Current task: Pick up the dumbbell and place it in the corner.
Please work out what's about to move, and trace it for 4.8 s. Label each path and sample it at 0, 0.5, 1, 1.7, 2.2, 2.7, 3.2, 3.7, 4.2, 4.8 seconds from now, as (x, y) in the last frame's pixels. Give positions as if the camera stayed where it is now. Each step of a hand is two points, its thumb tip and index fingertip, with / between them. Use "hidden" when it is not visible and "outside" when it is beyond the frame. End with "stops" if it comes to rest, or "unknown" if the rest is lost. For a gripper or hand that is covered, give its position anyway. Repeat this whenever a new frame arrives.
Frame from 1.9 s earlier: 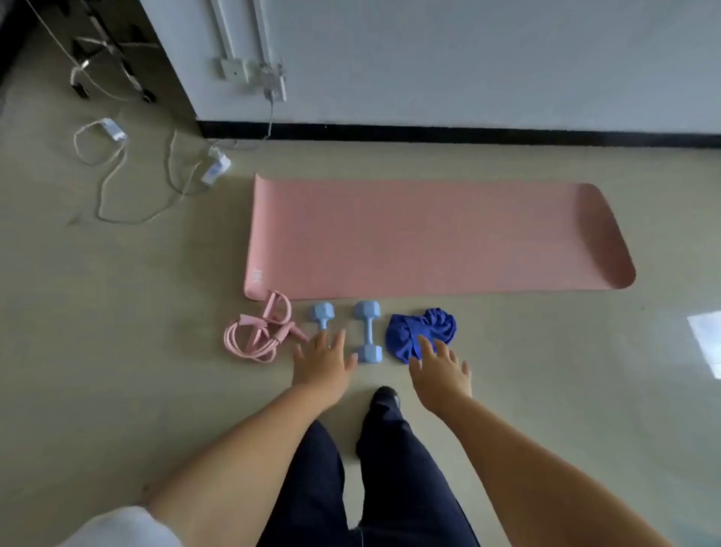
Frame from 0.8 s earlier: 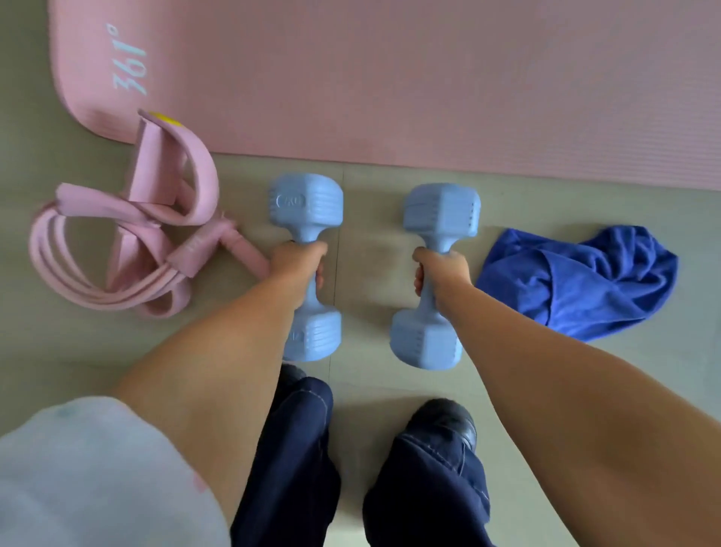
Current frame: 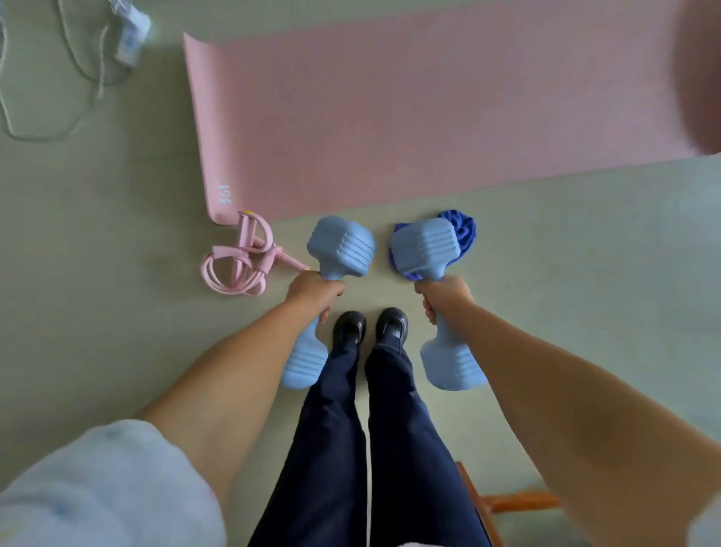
light blue dumbbell: (323, 298) (455, 320) outside outside outside outside outside outside outside outside
light blue dumbbell: (442, 305) (603, 437) outside outside outside outside outside outside outside outside
left hand: (338, 291)/(332, 298) (468, 314)/(462, 315) outside outside outside outside outside outside outside outside
right hand: (420, 291)/(426, 295) (578, 407)/(589, 424) outside outside outside outside outside outside outside outside

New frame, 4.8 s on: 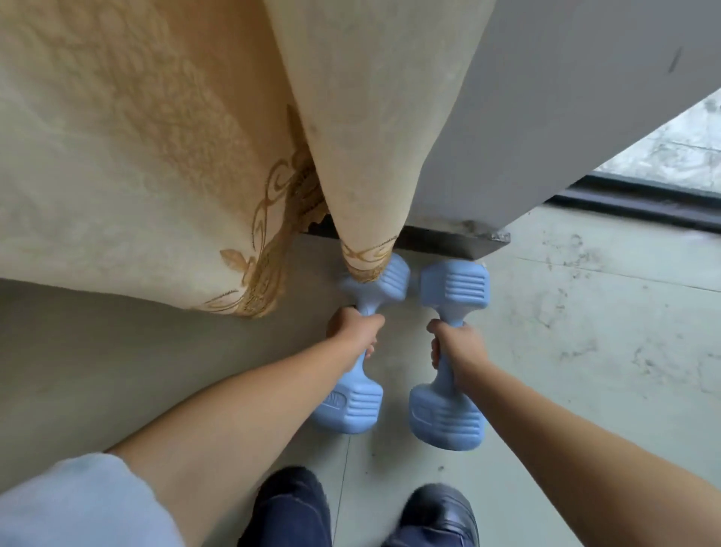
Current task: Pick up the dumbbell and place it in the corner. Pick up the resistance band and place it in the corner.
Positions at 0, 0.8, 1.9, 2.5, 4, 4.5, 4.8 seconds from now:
light blue dumbbell: (360, 342) (375, 329) (375, 329) (375, 329) hidden hidden hidden
light blue dumbbell: (449, 352) (437, 333) (437, 333) (437, 333) hidden hidden hidden
left hand: (377, 324)/(376, 331) (371, 323)/(349, 312) unknown
right hand: (432, 333)/(436, 336) (434, 332)/(456, 320) unknown

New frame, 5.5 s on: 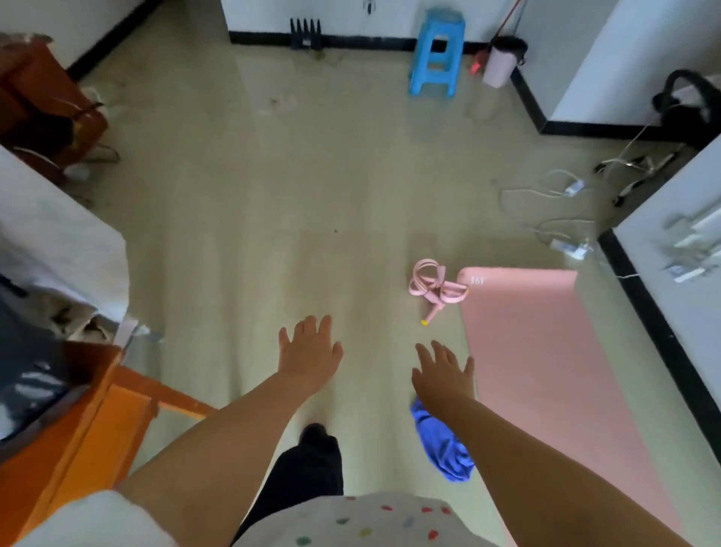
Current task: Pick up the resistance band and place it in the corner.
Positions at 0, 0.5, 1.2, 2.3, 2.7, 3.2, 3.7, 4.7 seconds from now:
pink resistance band: (435, 289) (435, 289) (435, 289) (431, 284) (434, 242) (488, 171) (467, 216) outside
left hand: (337, 339)/(327, 315) (417, 211)/(419, 199) (444, 166)/(452, 166) (419, 282)/(423, 280) (422, 239)/(423, 240) (468, 171)/(473, 174) (453, 208)/(460, 216) outside
right hand: (417, 368)/(418, 342) (450, 244)/(458, 237) (453, 204)/(464, 212) (421, 305)/(425, 313) (422, 266)/(423, 272) (473, 197)/(477, 205) (412, 233)/(418, 241) outside

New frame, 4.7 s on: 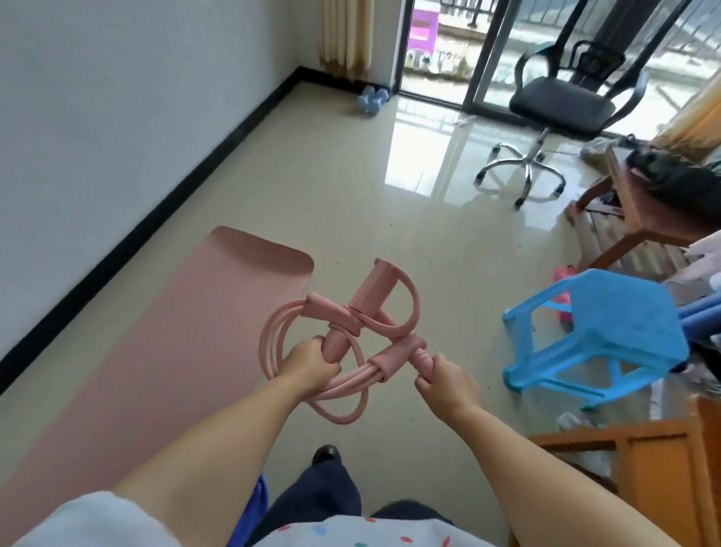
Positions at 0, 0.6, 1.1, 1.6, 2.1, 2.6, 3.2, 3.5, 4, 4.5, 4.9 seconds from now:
pink resistance band: (347, 336) (394, 159) (365, 84) (343, 35) (334, 4) (330, 0) (334, 85) (339, 96) (338, 78) (330, 35) (330, 35)
left hand: (333, 360)/(332, 349) (387, 176)/(383, 175) (359, 92)/(353, 91) (339, 40)/(334, 42) (329, 7)/(327, 12) (325, 5)/(323, 10) (327, 87)/(328, 89) (333, 97)/(334, 98) (335, 81)/(335, 84) outside/(324, 3) outside
right hand: (425, 373)/(431, 369) (447, 175)/(450, 178) (405, 95)/(409, 97) (377, 41)/(376, 44) (361, 10)/(359, 11) outside/(353, 5) (346, 88)/(348, 92) (347, 103)/(349, 106) (342, 83)/(346, 85) (335, 5)/(338, 9) outside

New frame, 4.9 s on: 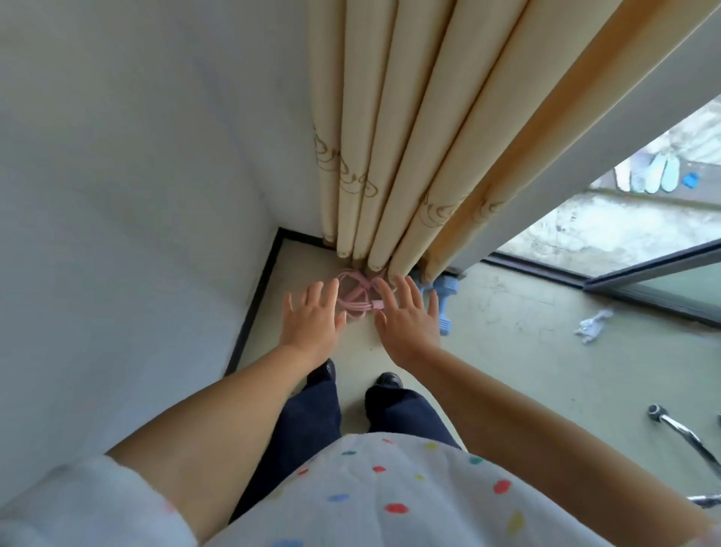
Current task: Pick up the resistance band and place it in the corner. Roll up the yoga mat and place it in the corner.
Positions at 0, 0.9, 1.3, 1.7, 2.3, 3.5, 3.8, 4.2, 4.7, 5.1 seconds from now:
left hand: (342, 309)/(333, 274) outside outside outside outside outside outside outside outside outside
right hand: (376, 307)/(382, 274) outside outside outside outside outside outside outside outside outside

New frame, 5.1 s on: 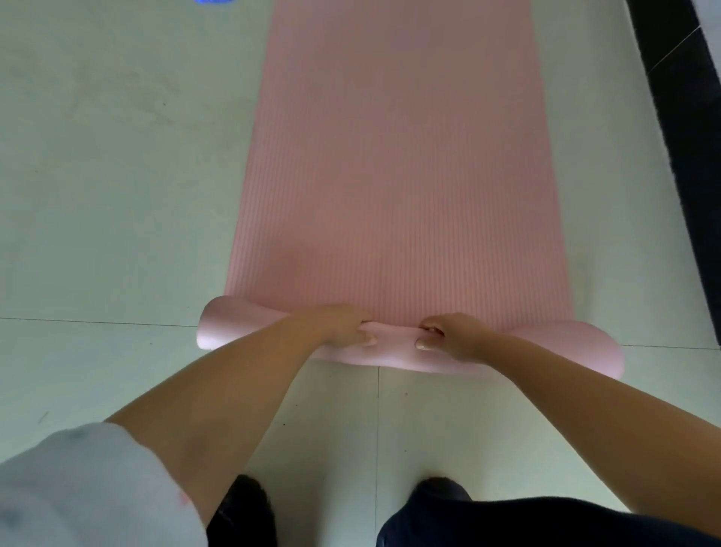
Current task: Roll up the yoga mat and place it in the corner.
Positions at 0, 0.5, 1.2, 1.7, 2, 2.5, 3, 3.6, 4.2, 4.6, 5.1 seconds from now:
pink yoga mat: (400, 197) (403, 212) (399, 198) (401, 194) (401, 178) (400, 158) (403, 132) (399, 143) (397, 119) (393, 109) (399, 103)
left hand: (377, 336)/(370, 323) (360, 357)/(377, 333) (367, 304)/(381, 275) (362, 258)/(380, 239) (349, 273)/(366, 231) (360, 211)/(381, 179) (342, 144)/(354, 130) (382, 210)/(385, 149) (372, 154)/(383, 120) (375, 141)/(387, 98) (382, 79)/(390, 47)
right hand: (417, 340)/(422, 337) (408, 329)/(420, 328) (433, 302)/(417, 286) (419, 296)/(416, 264) (421, 240)/(410, 221) (440, 235)/(421, 195) (443, 194)/(418, 169) (451, 191)/(432, 152) (429, 148)/(409, 123) (431, 117)/(424, 79) (423, 101)/(418, 69)

